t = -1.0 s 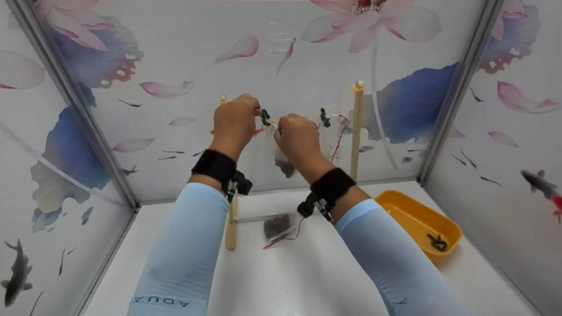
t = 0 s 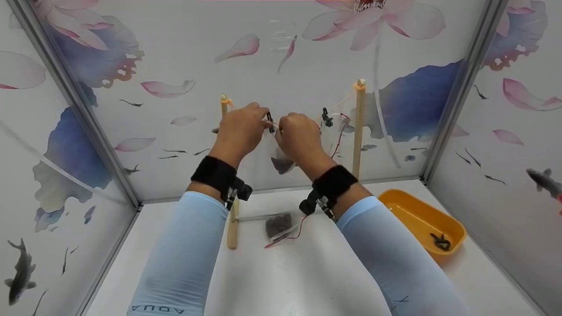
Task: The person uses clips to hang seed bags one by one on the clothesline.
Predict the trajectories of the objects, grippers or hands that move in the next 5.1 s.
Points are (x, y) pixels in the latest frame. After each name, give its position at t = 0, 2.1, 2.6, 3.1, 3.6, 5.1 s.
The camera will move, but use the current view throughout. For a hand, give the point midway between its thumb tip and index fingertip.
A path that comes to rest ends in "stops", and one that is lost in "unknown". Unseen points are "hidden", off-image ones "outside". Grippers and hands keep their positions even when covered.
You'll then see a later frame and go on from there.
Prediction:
dark green clip: (441, 241) hidden hidden (397, 208) (314, 203) (283, 220)
left hand: (275, 121) (237, 240) (238, 240) (238, 236) (271, 222) (287, 222)

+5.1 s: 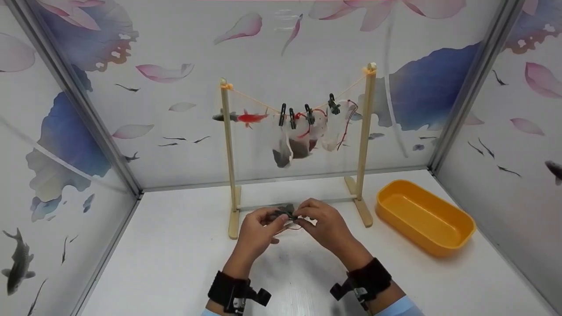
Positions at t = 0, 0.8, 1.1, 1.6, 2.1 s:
dark green clip: (286, 213) (273, 214) (271, 214) (253, 166) hidden
white mesh seed bag: (283, 217) (285, 217) (290, 215) (282, 182) hidden
left hand: (290, 214) (271, 215) (269, 214) (251, 163) unknown
right hand: (298, 220) (307, 215) (304, 204) (292, 163) unknown

